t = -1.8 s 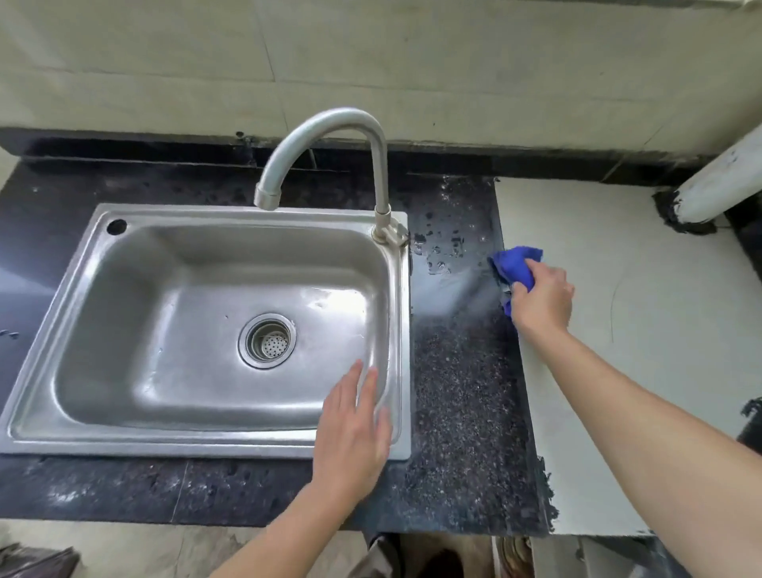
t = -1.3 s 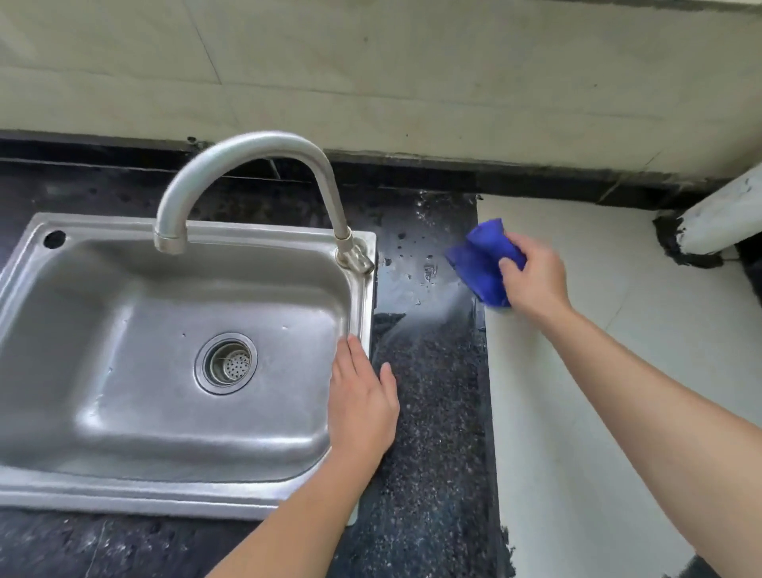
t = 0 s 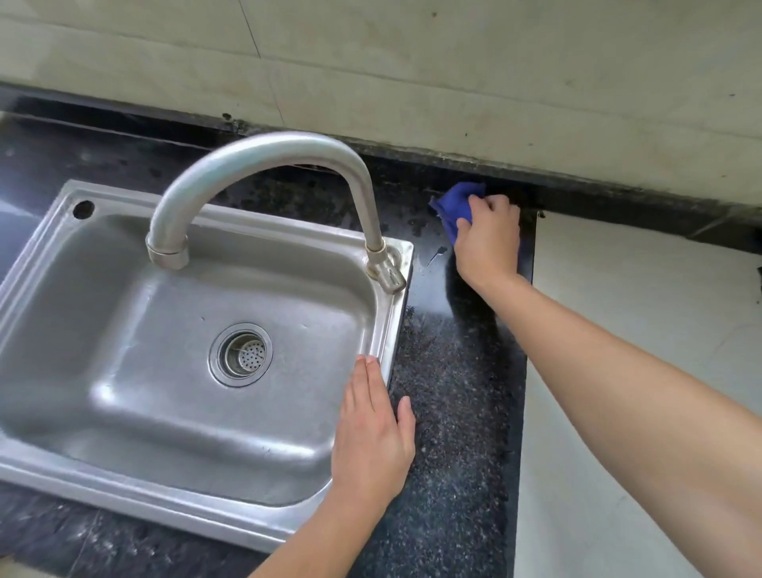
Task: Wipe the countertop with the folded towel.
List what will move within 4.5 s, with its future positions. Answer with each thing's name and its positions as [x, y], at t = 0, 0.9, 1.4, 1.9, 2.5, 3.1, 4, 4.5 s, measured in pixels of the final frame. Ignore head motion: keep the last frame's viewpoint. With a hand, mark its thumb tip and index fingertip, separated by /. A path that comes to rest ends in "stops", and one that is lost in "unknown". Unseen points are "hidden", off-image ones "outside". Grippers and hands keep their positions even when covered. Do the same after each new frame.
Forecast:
blue towel: [461, 209] [572, 205] [573, 193] [463, 188] [460, 245] [470, 297] [420, 317] [473, 311]
left hand: [400, 397]/[370, 364] [401, 395]/[372, 360] [401, 398]/[369, 365] [402, 393]/[370, 364] [400, 390]/[370, 364] [396, 409]/[371, 366] [247, 503]/[244, 468] [247, 506]/[248, 476]
right hand: [470, 220]/[478, 204] [582, 220]/[567, 210] [594, 213]/[587, 183] [483, 207]/[473, 179] [461, 230]/[458, 224] [483, 271]/[474, 264] [413, 322]/[420, 292] [470, 312]/[478, 278]

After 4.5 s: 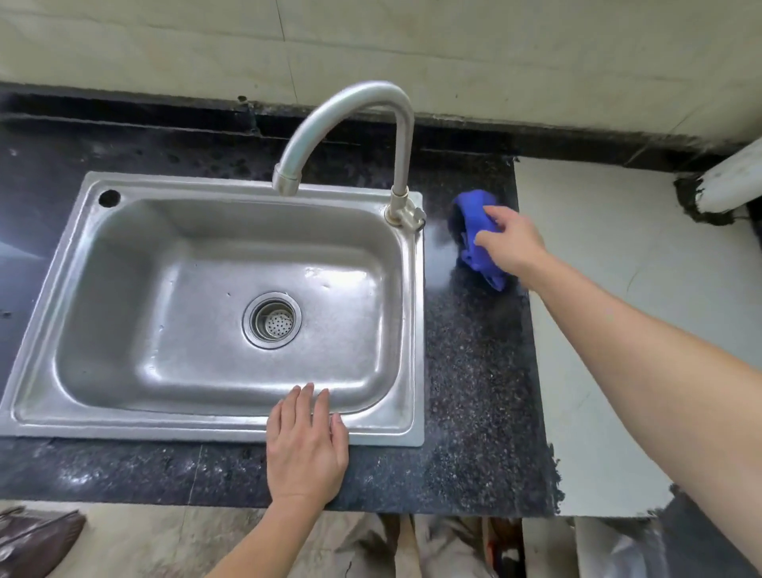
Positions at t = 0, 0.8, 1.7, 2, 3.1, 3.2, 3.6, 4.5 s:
blue towel: [481, 237] [433, 340] [396, 511] [427, 466] [335, 480] [411, 463] [203, 478] [234, 454]
left hand: [330, 417]/[318, 401] [331, 417]/[321, 403] [333, 426]/[326, 420] [205, 464]/[207, 430] [152, 458]/[154, 412] [151, 458]/[155, 411] [145, 453]/[156, 411] outside
right hand: [480, 236]/[480, 211] [436, 349]/[439, 317] [415, 532]/[395, 511] [436, 489]/[445, 457] [371, 482]/[360, 450] [424, 482]/[432, 447] [222, 486]/[211, 452] [229, 491]/[235, 456]

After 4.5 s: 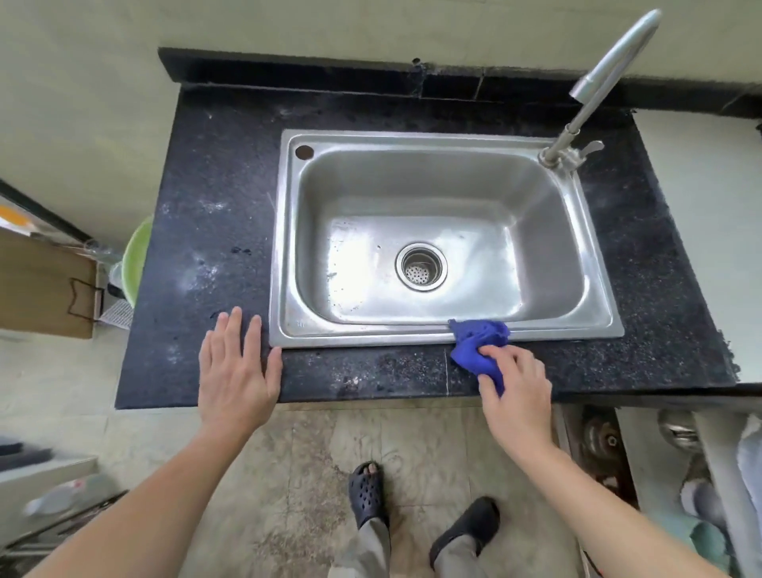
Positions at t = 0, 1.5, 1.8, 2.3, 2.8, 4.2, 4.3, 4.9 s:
blue towel: [481, 349] [323, 356] [207, 357] [193, 328] [202, 322] [185, 320] [182, 282] [253, 312]
left hand: [273, 347]/[250, 324] [238, 350]/[239, 330] [170, 354]/[177, 329] [158, 349]/[172, 326] [234, 344]/[217, 317] [229, 318]/[205, 292] [210, 282]/[191, 261] [277, 318]/[271, 286]
right hand: [484, 379]/[482, 351] [337, 380]/[336, 357] [225, 355]/[220, 329] [191, 361]/[189, 335] [309, 342]/[325, 325] [290, 340]/[313, 313] stops

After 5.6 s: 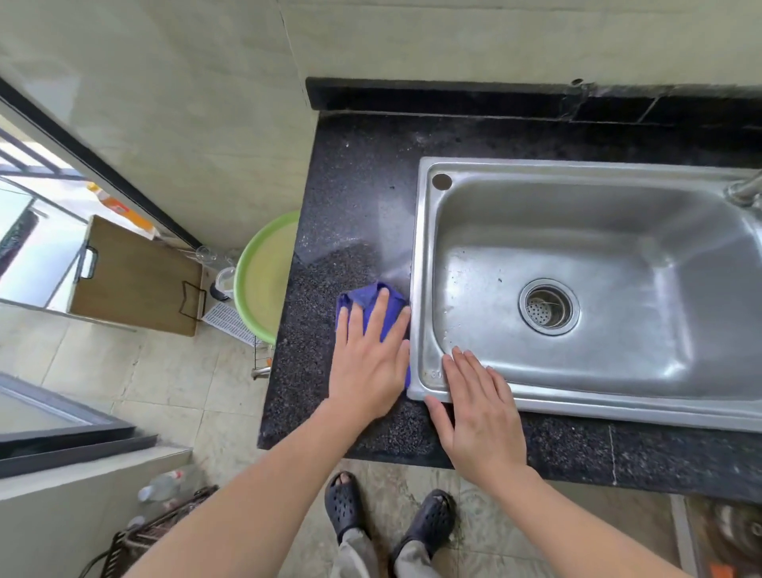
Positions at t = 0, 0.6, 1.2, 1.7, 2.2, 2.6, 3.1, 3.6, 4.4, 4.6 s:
blue towel: [374, 328] [333, 308] [322, 226] [326, 172] [399, 270] [389, 170] [384, 166] [370, 168] [314, 129] [388, 125]
left hand: [406, 344]/[404, 314] [356, 322]/[348, 289] [345, 244]/[338, 219] [344, 185]/[333, 166] [423, 296]/[428, 266] [415, 180]/[407, 158] [411, 175]/[403, 148] [325, 247]/[315, 233] [325, 249]/[310, 230] [325, 248]/[309, 230]
right hand: [434, 396]/[450, 362] [405, 356]/[408, 317] [391, 316]/[383, 282] [390, 315]/[387, 282] [401, 351]/[442, 321] [398, 347]/[441, 319] [397, 348]/[440, 318] [365, 162]/[383, 127] [312, 147]/[303, 135] [392, 145]/[386, 140]

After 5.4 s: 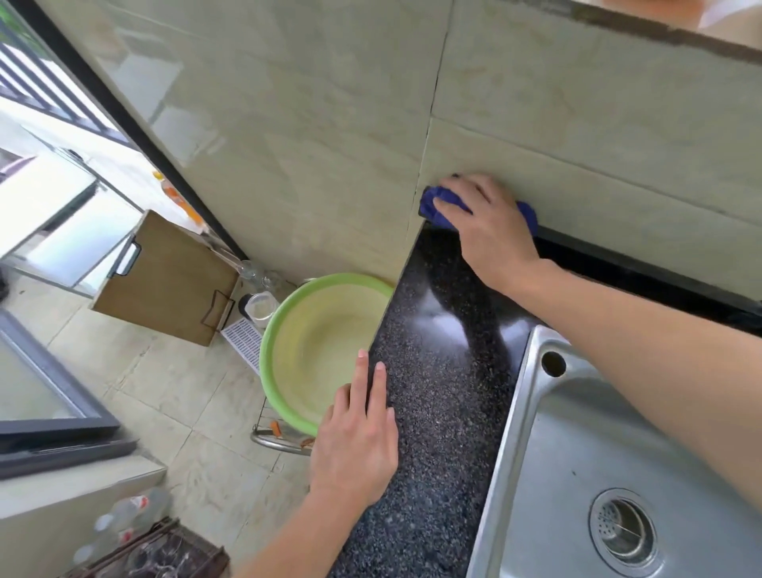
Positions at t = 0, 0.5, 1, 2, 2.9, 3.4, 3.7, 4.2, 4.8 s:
blue towel: [470, 211] [617, 268] [426, 236] [631, 349] [674, 311] outside [760, 333] outside outside
left hand: [388, 411]/[374, 371] [389, 411]/[373, 370] [389, 412]/[375, 373] [394, 409]/[377, 366] [525, 407]/[498, 355] stops
right hand: [463, 214]/[447, 198] [611, 274]/[596, 254] [430, 231]/[443, 211] [634, 370]/[632, 354] [661, 318]/[663, 289] outside outside outside outside/[756, 354]

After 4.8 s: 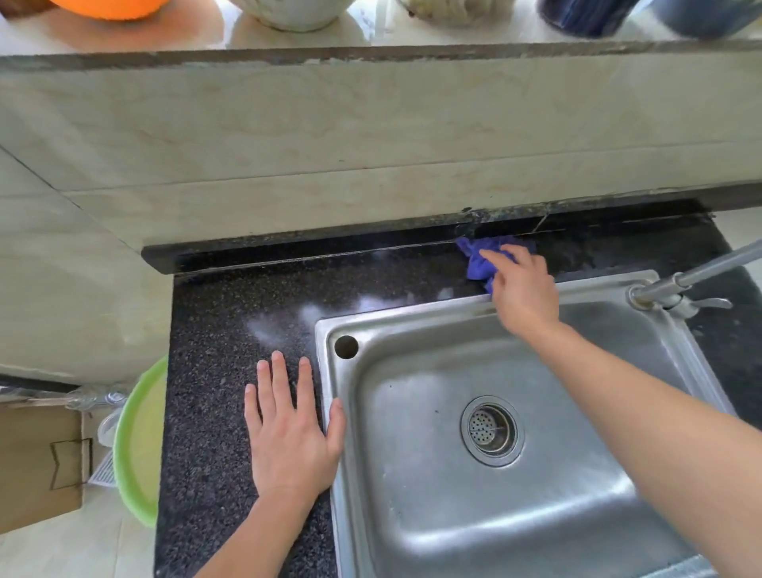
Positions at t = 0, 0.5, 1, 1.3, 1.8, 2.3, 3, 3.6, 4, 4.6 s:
blue towel: [494, 261] [477, 268] [385, 283] [429, 283] [568, 274] [554, 266] [576, 248] [593, 216] [617, 215] [651, 255]
left hand: [332, 399]/[298, 366] [331, 399]/[297, 365] [331, 399]/[297, 364] [332, 399]/[297, 362] [469, 328]/[451, 306] [579, 290]/[553, 275] [592, 264]/[568, 260] [573, 240]/[562, 230] [602, 236]/[596, 228] [661, 274]/[656, 261]
right hand: [500, 276]/[484, 249] [465, 291]/[462, 274] [369, 323]/[355, 305] [427, 314]/[408, 294] [653, 338]/[630, 328] [708, 323]/[702, 303] stops

